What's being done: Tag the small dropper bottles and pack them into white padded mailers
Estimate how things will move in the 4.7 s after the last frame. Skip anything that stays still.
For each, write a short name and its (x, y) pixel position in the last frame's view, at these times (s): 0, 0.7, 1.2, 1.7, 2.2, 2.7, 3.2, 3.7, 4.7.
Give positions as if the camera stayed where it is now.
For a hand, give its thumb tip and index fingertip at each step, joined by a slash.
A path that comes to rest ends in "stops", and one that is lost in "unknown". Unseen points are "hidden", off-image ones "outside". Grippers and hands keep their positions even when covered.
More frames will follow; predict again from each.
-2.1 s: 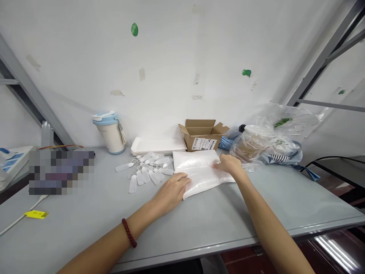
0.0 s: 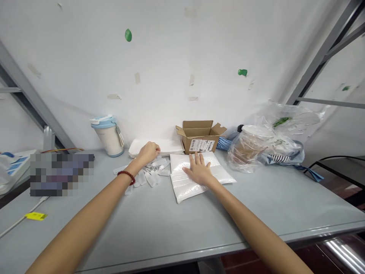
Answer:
white padded mailer: (157, 146) (158, 151) (171, 153) (190, 168) (193, 166) (196, 167) stops
small dropper bottle: (120, 170) (120, 170) (120, 170) (120, 170) (120, 170) (124, 167) (154, 157) (167, 165) hidden
left hand: (157, 150)/(159, 153) (160, 161)/(165, 157) (158, 156)/(160, 150) (166, 168)/(168, 167) (158, 157)/(158, 163) (130, 168)/(127, 164) (159, 157)/(154, 157) (168, 167)/(172, 170) (139, 159)/(139, 161)
right hand: (183, 166)/(190, 154) (183, 164)/(187, 145) (199, 160)/(187, 150) (181, 180)/(172, 155) (182, 172)/(176, 153) (182, 169)/(180, 152) (180, 168)/(180, 153) (180, 170)/(178, 155) (182, 166)/(181, 153)

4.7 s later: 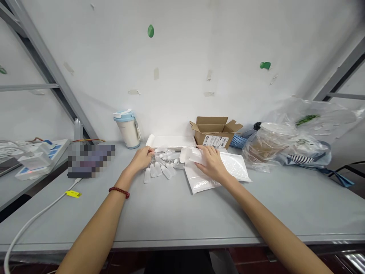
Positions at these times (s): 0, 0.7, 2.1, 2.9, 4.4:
small dropper bottle: (156, 151) (179, 156) hidden hidden hidden
small dropper bottle: hidden hidden (174, 162) (181, 152) hidden
left hand: (155, 152)/(155, 154) (178, 157)/(180, 159) (170, 166)/(177, 168) (179, 152)/(179, 151) (184, 158)/(183, 160)

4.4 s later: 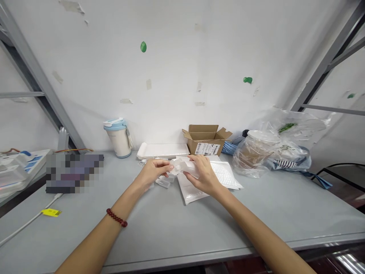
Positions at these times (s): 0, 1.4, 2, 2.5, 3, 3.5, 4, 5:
white padded mailer: (205, 170) (193, 164) (192, 167) (191, 169) (195, 165) (200, 167) (203, 166) (200, 161)
left hand: (176, 167)/(175, 169) (176, 164)/(175, 162) (179, 170)/(177, 166) (181, 173)/(181, 167) (166, 154)/(165, 164) (174, 168)/(177, 162) (174, 168)/(182, 167) (179, 158)/(178, 156)
right hand: (186, 172)/(186, 159) (201, 167)/(189, 156) (195, 172)/(183, 160) (191, 172)/(176, 164) (195, 166)/(183, 163) (195, 165)/(185, 165) (193, 165)/(185, 165) (198, 169)/(194, 158)

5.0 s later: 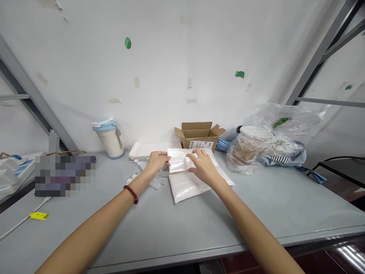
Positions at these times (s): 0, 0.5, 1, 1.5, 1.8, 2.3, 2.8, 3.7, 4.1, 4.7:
white padded mailer: (156, 149) (156, 149) (156, 149) (156, 149) (156, 149) (156, 149) (155, 148) (151, 147) (164, 159) (183, 166)
left hand: (171, 157)/(170, 155) (162, 157)/(165, 155) (154, 155)/(155, 156) (172, 155)/(170, 155) (173, 157)/(171, 155) (165, 155)/(164, 156) (162, 153)/(164, 155) (151, 154)/(158, 149) (169, 177)/(180, 166) (160, 167)/(161, 168)
right hand: (190, 167)/(187, 157) (200, 166)/(186, 159) (202, 165)/(188, 159) (202, 165)/(190, 156) (197, 166)/(189, 158) (189, 165)/(186, 157) (189, 166)/(186, 157) (185, 168)/(189, 153) (183, 166)/(181, 158) (176, 178)/(177, 158)

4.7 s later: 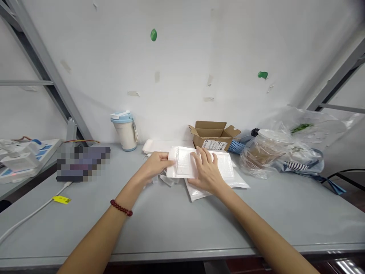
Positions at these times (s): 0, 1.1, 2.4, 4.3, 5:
white padded mailer: (201, 164) (206, 165) (210, 164) stops
small dropper bottle: (153, 177) (153, 177) (174, 167) hidden hidden
small dropper bottle: (146, 177) (146, 177) (146, 177) (181, 162) hidden
small dropper bottle: (139, 182) (139, 182) (139, 182) (139, 182) (138, 172)
right hand: (190, 175)/(192, 155) (195, 166)/(195, 152) stops

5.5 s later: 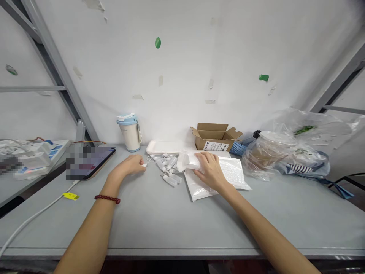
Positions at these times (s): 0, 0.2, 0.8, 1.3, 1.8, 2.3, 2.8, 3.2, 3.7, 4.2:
white padded mailer: (210, 167) (210, 167) (213, 170) (212, 168) (211, 167) (208, 167) (203, 168) (200, 165) (207, 160) (226, 172)
small dropper bottle: (142, 165) (165, 153) (187, 164) hidden hidden hidden hidden hidden hidden hidden
left hand: (143, 169)/(143, 167) (169, 160)/(168, 155) (183, 167)/(191, 167) (184, 161)/(184, 159) (187, 169)/(186, 170) (187, 166)/(185, 170) (187, 171)/(187, 171) (183, 158)/(181, 164) (181, 154)/(180, 160) (195, 169)/(191, 177)
right hand: (196, 167)/(194, 156) (196, 167)/(195, 156) (194, 169)/(193, 158) (192, 169)/(193, 158) (192, 169)/(193, 158) (192, 173)/(191, 158) (192, 176)/(185, 161) (201, 171)/(186, 157) (202, 163)/(192, 159) (202, 160)/(197, 158)

